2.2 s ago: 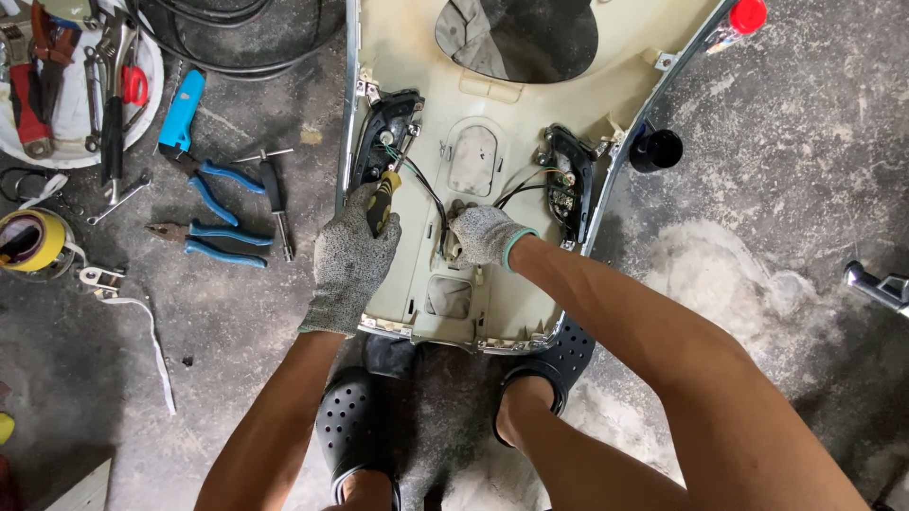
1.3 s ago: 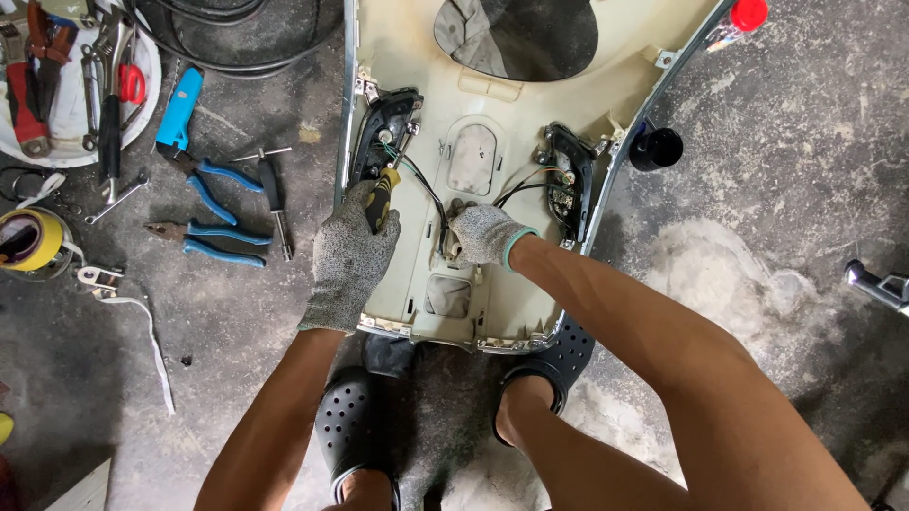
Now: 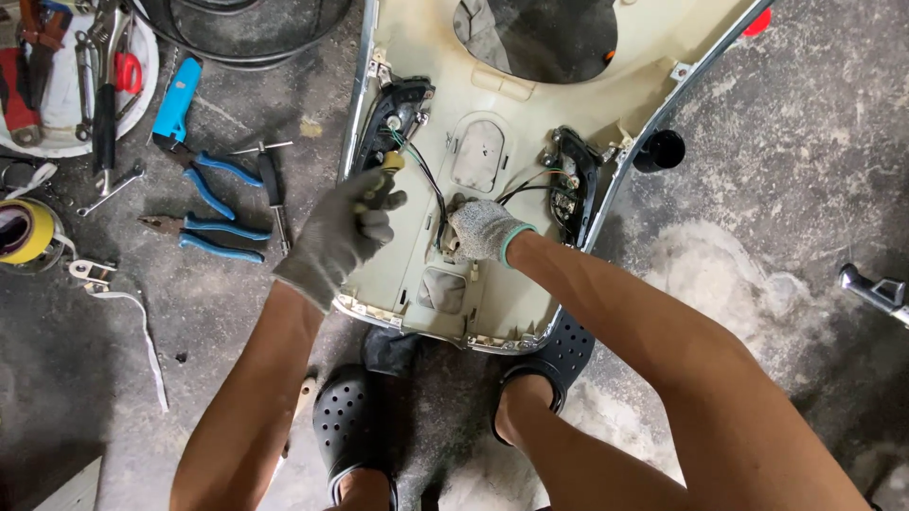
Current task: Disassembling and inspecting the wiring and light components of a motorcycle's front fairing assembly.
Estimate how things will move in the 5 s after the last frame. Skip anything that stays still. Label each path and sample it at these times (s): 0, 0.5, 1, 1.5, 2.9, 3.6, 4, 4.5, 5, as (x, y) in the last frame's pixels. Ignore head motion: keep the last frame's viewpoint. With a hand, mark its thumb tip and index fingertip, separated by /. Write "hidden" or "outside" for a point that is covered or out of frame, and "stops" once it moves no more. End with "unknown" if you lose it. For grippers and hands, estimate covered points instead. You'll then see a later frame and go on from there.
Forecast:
yellow and black screwdriver: (392, 162) (395, 165) (399, 156) (402, 153) (397, 160) (348, 167) (347, 173) (354, 188) (350, 195)
cream motorcycle front fairing with lights and wiring: (486, 139) (487, 140) (489, 139) (487, 142) (483, 142) (479, 142) (466, 144) (474, 139) (481, 136)
left hand: (388, 180)/(391, 180) (394, 178)/(397, 183) (399, 191)/(386, 178) (392, 186)/(393, 147) (399, 189)/(386, 182) (333, 192)/(349, 183) (325, 200)/(343, 188) (333, 213)/(349, 203) (330, 222)/(349, 209)
right hand: (453, 259)/(463, 233) (450, 261)/(464, 231) (452, 261)/(469, 237) (453, 262)/(465, 238) (449, 267)/(463, 235) (457, 265)/(446, 242) (476, 274)/(457, 247) (466, 204)/(483, 188) (459, 156)/(466, 145)

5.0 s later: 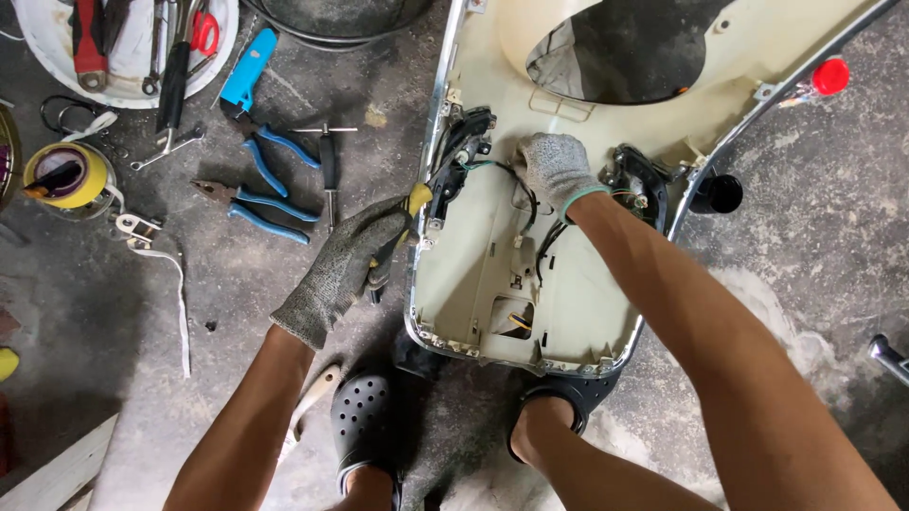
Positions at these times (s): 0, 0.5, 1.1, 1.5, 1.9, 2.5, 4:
yellow and black screwdriver: (419, 196) (427, 202) (435, 223) (442, 232) (473, 271) (466, 274) (463, 261)
left hand: (397, 221)/(412, 209) (403, 225)/(415, 210) (417, 247)/(425, 230) (422, 258)/(430, 236) (460, 300)/(459, 275) (451, 304)/(451, 280) (450, 308)/(440, 266)
right hand: (516, 166)/(524, 156) (507, 166)/(517, 160) (501, 172)/(514, 167) (500, 179)/(515, 173) (501, 183)/(515, 178) (501, 184)/(509, 169) (537, 176)/(519, 173)

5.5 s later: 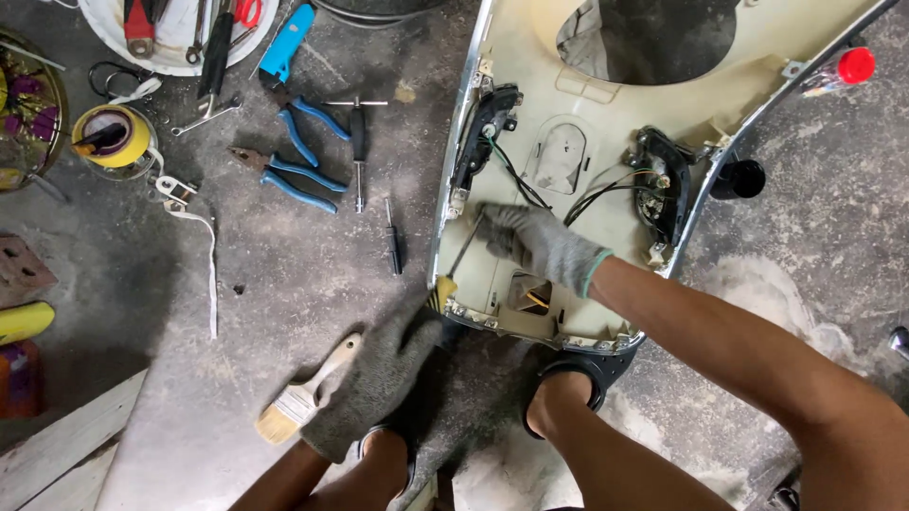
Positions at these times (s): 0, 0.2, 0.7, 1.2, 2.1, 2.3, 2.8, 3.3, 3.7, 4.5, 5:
yellow and black screwdriver: (445, 287) (455, 299) (453, 282) (454, 267) (445, 257) (445, 255) (443, 248) (443, 231) (425, 258) (432, 240) (430, 243)
left hand: (436, 325)/(428, 287) (456, 342)/(445, 308) (459, 319)/(466, 315) (455, 296)/(471, 300) (439, 276)/(464, 284) (438, 275)/(462, 282) (433, 262)/(458, 273) (450, 266)/(430, 234) (424, 289)/(420, 246) (431, 269)/(414, 219) (433, 263)/(412, 225)
right hand: (489, 205)/(476, 210) (480, 218)/(473, 230) (464, 210)/(460, 212) (465, 206)/(460, 210) (467, 204)/(460, 209) (467, 204)/(459, 208) (473, 204)/(465, 208) (474, 213)/(468, 225) (518, 243)/(505, 228) (515, 301)/(557, 255) (515, 303)/(554, 256)

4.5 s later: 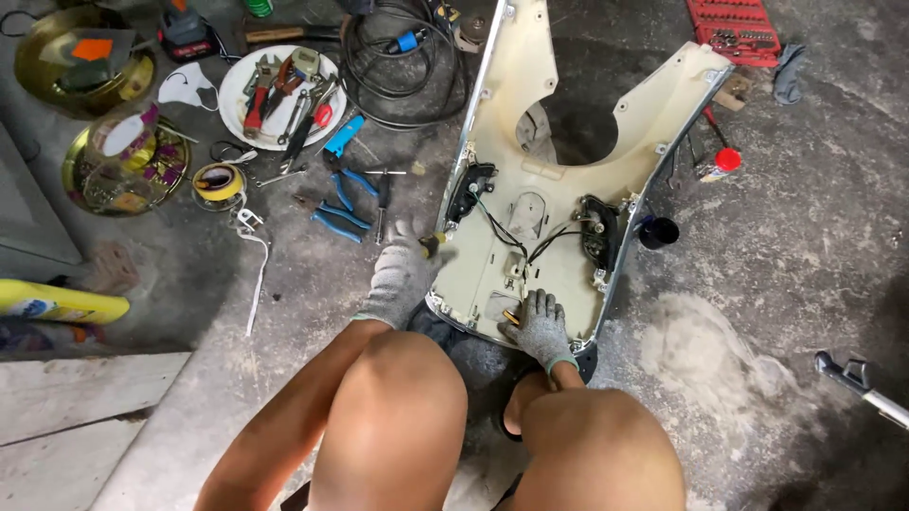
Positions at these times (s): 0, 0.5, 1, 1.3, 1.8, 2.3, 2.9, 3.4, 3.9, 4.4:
yellow and black screwdriver: (436, 240) (435, 238) (438, 241) (433, 243) (426, 250) (426, 249) (431, 251) (428, 254) (426, 251) (384, 227)
left hand: (435, 260)/(425, 225) (436, 251)/(424, 227) (437, 257)/(433, 238) (438, 255)/(422, 253) (428, 257)/(425, 262) (432, 261)/(425, 263) (429, 275)/(416, 271) (430, 267)/(423, 257) (417, 260)/(433, 265) (379, 236)/(397, 240)
right hand: (500, 325)/(531, 290) (500, 325)/(529, 290) (499, 325)/(530, 290) (499, 326)/(530, 290) (498, 330)/(528, 295) (496, 331)/(526, 295) (492, 338)/(525, 295) (494, 337)/(527, 293) (492, 335)/(524, 296) (532, 274)/(536, 275)

